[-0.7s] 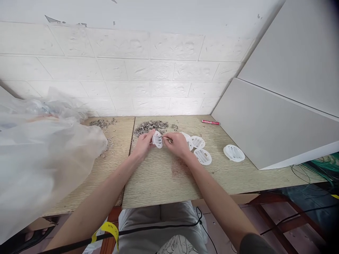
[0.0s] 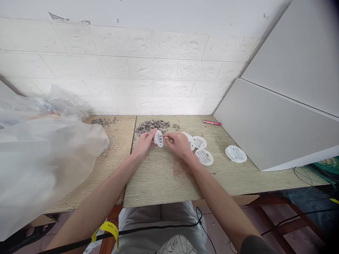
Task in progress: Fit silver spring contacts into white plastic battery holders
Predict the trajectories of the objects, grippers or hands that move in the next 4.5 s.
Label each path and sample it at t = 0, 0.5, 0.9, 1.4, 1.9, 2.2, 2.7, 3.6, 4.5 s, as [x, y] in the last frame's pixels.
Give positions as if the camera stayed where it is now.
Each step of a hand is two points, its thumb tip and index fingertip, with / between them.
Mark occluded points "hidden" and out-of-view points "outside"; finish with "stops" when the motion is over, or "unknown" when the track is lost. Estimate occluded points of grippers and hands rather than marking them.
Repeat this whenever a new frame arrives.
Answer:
white round plastic battery holder: [159, 139] [159, 139] [159, 139] [159, 138] [159, 140] [159, 140] [161, 137] [158, 137] [163, 145]
left hand: [158, 128]/[161, 136] [158, 128]/[161, 136] [160, 129]/[162, 138] [158, 128]/[162, 136] [159, 129]/[163, 137] [160, 130]/[163, 138] [156, 127]/[162, 132] [163, 136]/[158, 130] [164, 139]/[163, 139]
right hand: [166, 138]/[163, 139] [166, 137]/[163, 139] [166, 138]/[163, 139] [166, 137]/[163, 140] [167, 140]/[162, 141] [166, 141]/[163, 143] [166, 134]/[173, 140] [162, 133]/[168, 140] [163, 135]/[173, 141]

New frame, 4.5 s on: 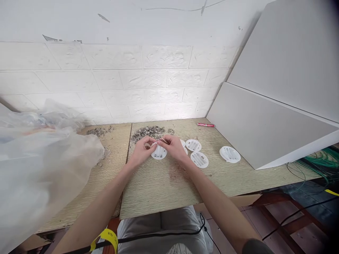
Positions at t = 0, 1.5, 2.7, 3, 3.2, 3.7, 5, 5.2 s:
white round plastic battery holder: [158, 151] [151, 182] [150, 140] [150, 140] [153, 138] [236, 144] [232, 153] [232, 153]
white round plastic battery holder: [182, 143] [182, 143] [182, 143] [182, 143] [182, 143] [182, 143] [163, 131] [144, 135]
left hand: [158, 145]/[158, 145] [152, 174]/[156, 176] [146, 137]/[146, 136] [146, 136]/[146, 136] [145, 135]/[146, 137] [149, 137]/[152, 140] [150, 138]/[150, 132] [148, 136]/[150, 135]
right hand: [157, 141]/[168, 146] [159, 141]/[163, 148] [153, 147]/[151, 141] [155, 146]/[151, 144] [158, 144]/[153, 144] [237, 148]/[236, 147] [166, 133]/[164, 133] [151, 131]/[149, 139]

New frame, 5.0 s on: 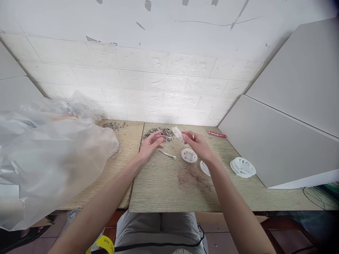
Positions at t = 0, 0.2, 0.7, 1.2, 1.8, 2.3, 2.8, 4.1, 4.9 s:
white round plastic battery holder: [178, 134] [159, 136] [158, 137] [157, 137] [157, 138] [157, 137] [157, 140] [158, 141] [160, 141]
left hand: [165, 139]/[164, 133] [163, 137]/[164, 136] [159, 135]/[158, 143] [159, 135]/[156, 143] [158, 133]/[156, 144] [157, 133]/[157, 142] [161, 142]/[155, 135] [164, 144]/[161, 137] [167, 144]/[164, 137]
right hand: [181, 136]/[178, 137] [167, 132]/[163, 140] [173, 140]/[167, 138] [172, 140]/[168, 139] [169, 142]/[167, 140] [172, 139]/[169, 139] [171, 138]/[168, 136] [166, 145]/[164, 143] [167, 143]/[164, 141]

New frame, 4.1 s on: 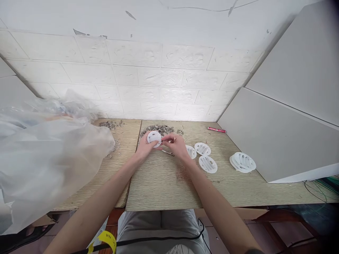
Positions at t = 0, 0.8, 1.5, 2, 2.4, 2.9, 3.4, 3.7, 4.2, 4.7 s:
white round plastic battery holder: [154, 138] [157, 139] [162, 137] [162, 139] [158, 147] [159, 147] [158, 146] stops
small silver spring contact: [162, 142] [162, 140] [166, 137] [165, 135] hidden hidden hidden hidden hidden hidden
left hand: [161, 141]/[157, 134] [163, 141]/[161, 135] [166, 143]/[165, 130] [165, 144]/[161, 132] [163, 138]/[161, 139] [163, 140]/[162, 140] [162, 139]/[161, 138] [162, 138]/[162, 136] [159, 135]/[161, 137] [158, 135]/[161, 137]
right hand: [163, 142]/[161, 140] [164, 140]/[160, 138] [168, 136]/[166, 135] [166, 134]/[166, 136] [161, 139]/[161, 139] [162, 140]/[161, 140] [163, 138]/[161, 138] stops

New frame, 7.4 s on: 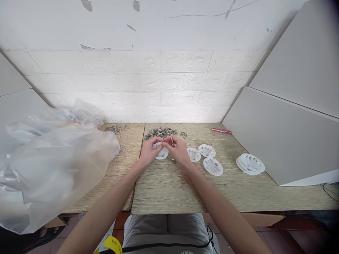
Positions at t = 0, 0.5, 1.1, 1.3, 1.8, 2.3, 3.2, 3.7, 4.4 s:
white round plastic battery holder: [161, 151] [163, 149] [156, 140] [157, 140] [158, 141] [158, 142] stops
left hand: [166, 144]/[164, 143] [166, 149]/[164, 138] [155, 139]/[154, 144] [155, 140]/[155, 146] [158, 141]/[157, 149] [159, 142]/[159, 149] [162, 145]/[161, 153] [159, 143]/[158, 150] [162, 140]/[159, 137]
right hand: [163, 142]/[164, 143] [167, 139]/[168, 141] [163, 141]/[164, 142] [165, 143]/[165, 145] [162, 142]/[163, 145] [163, 144]/[165, 148] [166, 149]/[171, 152] [162, 146]/[167, 150] [169, 139]/[169, 141]

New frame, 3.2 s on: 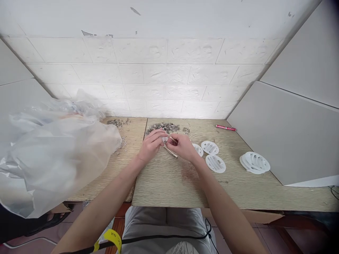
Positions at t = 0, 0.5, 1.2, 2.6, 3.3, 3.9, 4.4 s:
white round plastic battery holder: [163, 139] [162, 135] [162, 138] [166, 146] [166, 147] [166, 149] [164, 147]
thin metal pick tool: [173, 139] [171, 138] [181, 134] [171, 139] [172, 139] [173, 138] [175, 136]
left hand: [164, 140]/[163, 147] [161, 137]/[160, 145] [164, 134]/[161, 131] [169, 139]/[168, 141] [170, 139]/[168, 140] [170, 141]/[169, 142] [169, 141]/[166, 141]
right hand: [168, 144]/[173, 147] [165, 140]/[169, 145] [171, 133]/[171, 136] [170, 139]/[169, 142] [168, 138]/[168, 140] [169, 141]/[169, 142] [169, 138]/[167, 138]

